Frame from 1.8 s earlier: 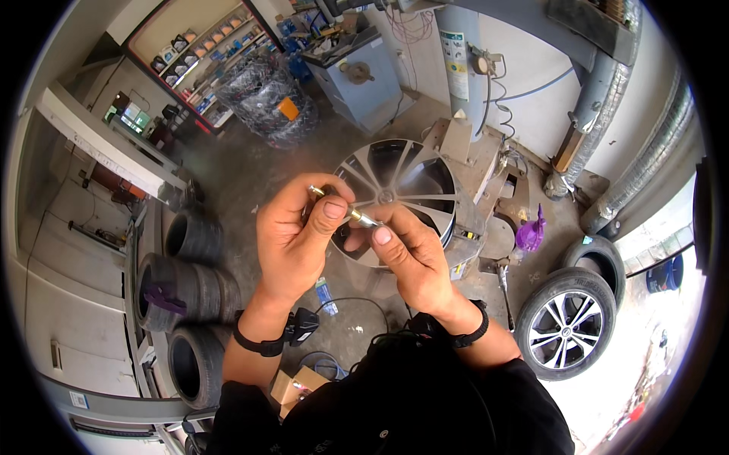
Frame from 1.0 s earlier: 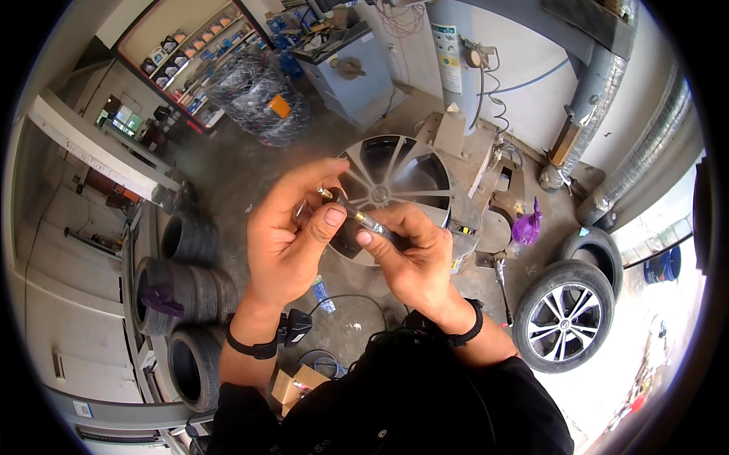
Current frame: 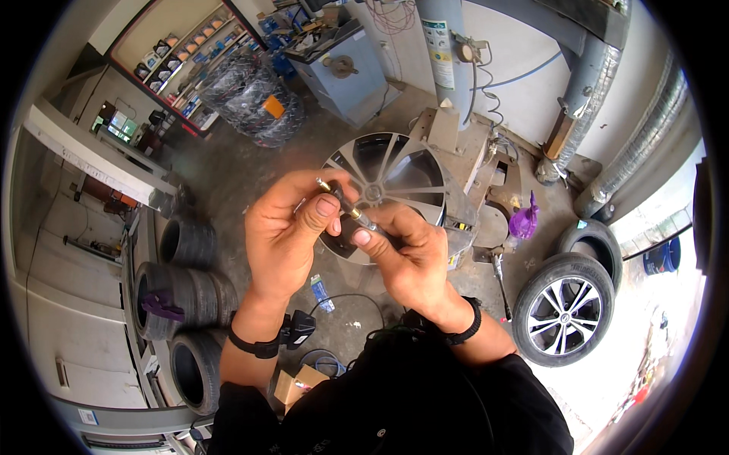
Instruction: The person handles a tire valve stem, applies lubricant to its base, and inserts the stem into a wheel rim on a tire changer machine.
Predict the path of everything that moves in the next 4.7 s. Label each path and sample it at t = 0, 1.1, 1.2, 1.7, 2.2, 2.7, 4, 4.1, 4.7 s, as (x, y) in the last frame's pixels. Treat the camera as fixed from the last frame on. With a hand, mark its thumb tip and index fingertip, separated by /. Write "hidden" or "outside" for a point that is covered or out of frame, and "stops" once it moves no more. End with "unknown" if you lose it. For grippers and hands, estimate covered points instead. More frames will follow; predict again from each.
black rubber valve stem with brass ends: (339, 197) (333, 195) (333, 195) (338, 200) (322, 213) (265, 230) (190, 281) (195, 278) (262, 279)
long silver metal valve tool: (382, 233) (374, 232) (374, 232) (365, 240) (358, 234) (301, 244) (209, 284) (216, 282) (293, 294)
left hand: (330, 204)/(338, 172) (335, 193)/(349, 191) (336, 195)/(351, 196) (336, 199)/(355, 206) (333, 202)/(320, 217) (271, 223)/(268, 232) (190, 266)/(189, 283) (194, 263)/(193, 282) (276, 267)/(261, 275)
right hand: (357, 233)/(359, 221) (353, 233)/(353, 222) (354, 234)/(353, 222) (361, 237)/(344, 246) (346, 235)/(353, 220) (293, 243)/(301, 255) (202, 285)/(217, 294) (210, 283)/(221, 287) (286, 299)/(289, 296)

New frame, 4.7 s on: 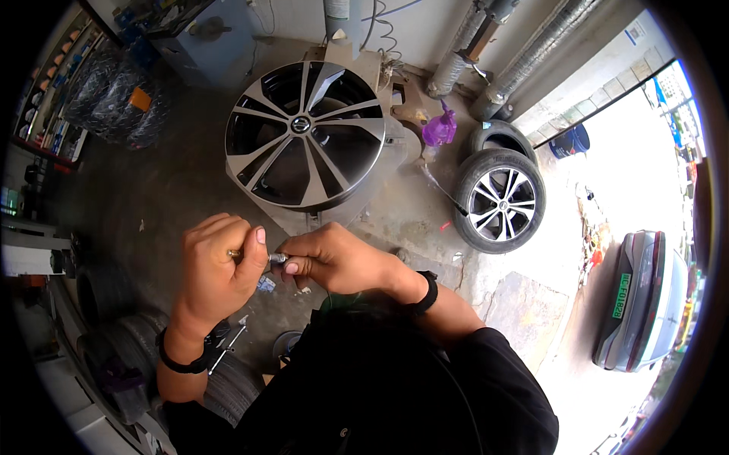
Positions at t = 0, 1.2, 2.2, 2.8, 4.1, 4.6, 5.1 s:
black rubber valve stem with brass ends: (246, 256) (450, 208) hidden hidden (516, 138) (570, 133) (584, 132)
long silver metal valve tool: (287, 262) (481, 227) (444, 246) (463, 217) (523, 168) (557, 161) (570, 160)
worn gray valve stem: hidden hidden hidden (424, 196) (533, 142) (579, 143) (591, 144)
left hand: (260, 225)/(240, 252) (456, 194)/(446, 209) (380, 175)/(373, 179) (423, 192)/(423, 195) (542, 140)/(529, 134) (584, 146)/(572, 127) (595, 138)/(584, 124)
right hand: (284, 271)/(280, 268) (462, 226)/(463, 222) (446, 242)/(442, 250) (466, 214)/(460, 219) (530, 171)/(517, 169) (560, 165)/(552, 159) (574, 162)/(563, 158)

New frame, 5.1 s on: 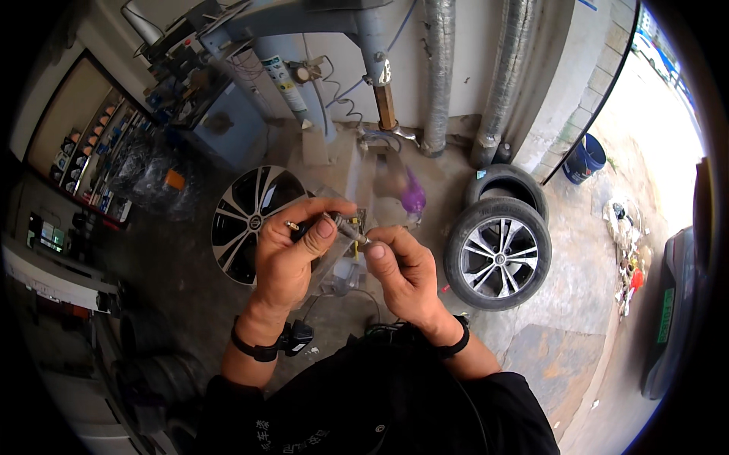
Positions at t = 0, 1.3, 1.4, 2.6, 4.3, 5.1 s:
black rubber valve stem with brass ends: (300, 230) (303, 235) (304, 237) (318, 237) (288, 235) (292, 239)
long silver metal valve tool: (370, 245) (373, 253) (374, 254) (385, 256) (383, 265) (400, 247)
worn gray valve stem: (349, 230) (359, 241) (360, 243) (375, 246) (351, 240) (345, 239)
left hand: (336, 226)/(345, 207) (340, 233)/(349, 214) (340, 232)/(351, 213) (369, 227)/(372, 217) (342, 211)/(344, 209) (325, 210)/(342, 221)
right hand: (368, 248)/(364, 244) (375, 257)/(368, 253) (376, 258)/(369, 254) (393, 255)/(377, 256) (358, 272)/(367, 249) (386, 260)/(376, 239)

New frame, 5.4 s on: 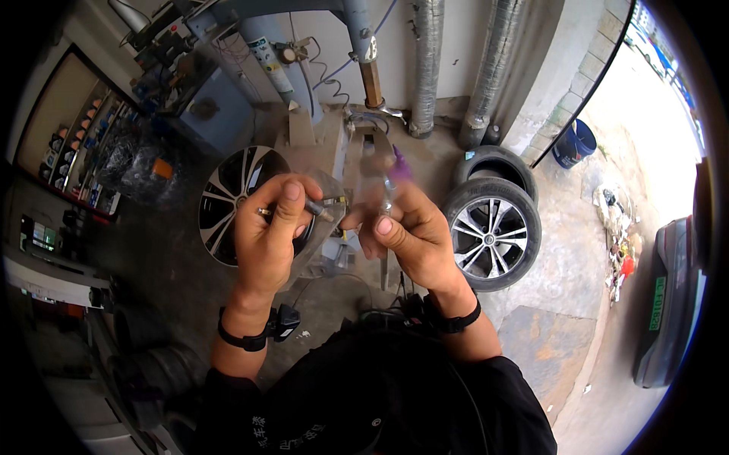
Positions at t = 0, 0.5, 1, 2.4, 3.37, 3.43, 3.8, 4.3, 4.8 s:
black rubber valve stem with brass ends: (269, 213) (279, 245) (329, 291) hidden hidden hidden hidden hidden hidden
long silver metal valve tool: (386, 227) (410, 238) (416, 248) (372, 263) (353, 248) (353, 248) (354, 253) (357, 264) (363, 264)
worn gray valve stem: (319, 210) (311, 233) (338, 274) hidden hidden hidden hidden hidden hidden
left hand: (292, 180)/(317, 197) (296, 223)/(312, 227) (330, 271)/(337, 274) (361, 249)/(369, 254) (356, 247)/(354, 249) (356, 247)/(355, 250) (358, 250)/(357, 255) (361, 261)/(362, 266) (362, 260)/(370, 267)
right hand: (380, 218)/(367, 203) (445, 167)/(426, 169) (440, 183)/(433, 185) (360, 255)/(363, 263) (348, 221)/(348, 211) (346, 221)/(344, 213) (334, 212)/(333, 207) (337, 209)/(338, 203) (340, 196)/(340, 190)

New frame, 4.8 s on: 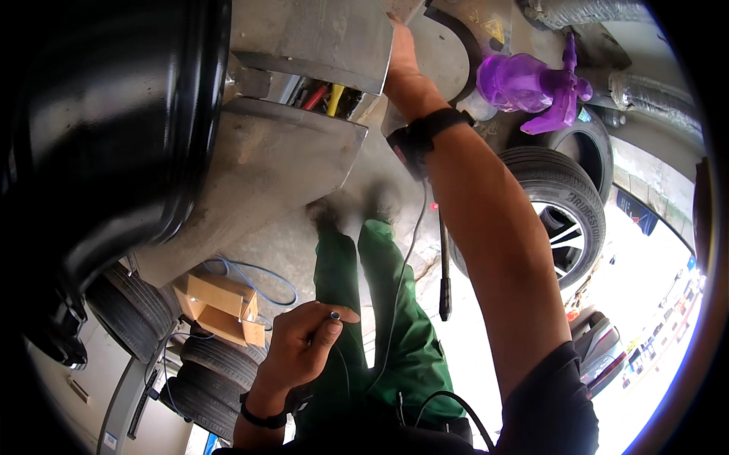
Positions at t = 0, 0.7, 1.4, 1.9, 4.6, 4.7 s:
long silver metal valve tool: (335, 316) outside hidden hidden hidden hidden
left hand: (338, 319)/(349, 322) outside unknown
right hand: (355, 34)/(362, 20) outside unknown

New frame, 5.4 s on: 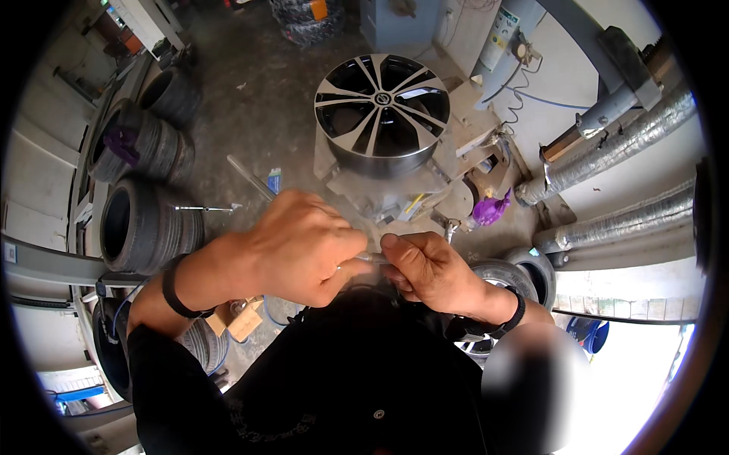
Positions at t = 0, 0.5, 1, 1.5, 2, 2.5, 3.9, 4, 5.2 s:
black rubber valve stem with brass ends: hidden hidden (340, 269) (336, 273) hidden hidden (359, 205) (359, 204) (343, 201)
long silver metal valve tool: (289, 213) (285, 206) (297, 222) (292, 231) (240, 246) hidden hidden hidden hidden
dark rubber valve stem: (378, 258) (380, 262) (389, 265) (380, 268) (391, 262) (401, 257) (398, 217) (400, 214) (395, 211)
left hand: (360, 266)/(332, 259) (361, 266)/(334, 260) (361, 277)/(336, 265) (365, 278)/(337, 269) (369, 283)/(340, 279) (369, 252)/(366, 247) (389, 200)/(379, 204) (390, 201)/(378, 205) (380, 193)/(365, 205)
right hand: (379, 252)/(397, 270) (387, 239)/(396, 282) (387, 276)/(401, 256) (383, 273)/(404, 266) (395, 263)/(400, 300) (421, 244)/(422, 283) (402, 228)/(403, 218) (406, 228)/(400, 229) (413, 208)/(404, 211)

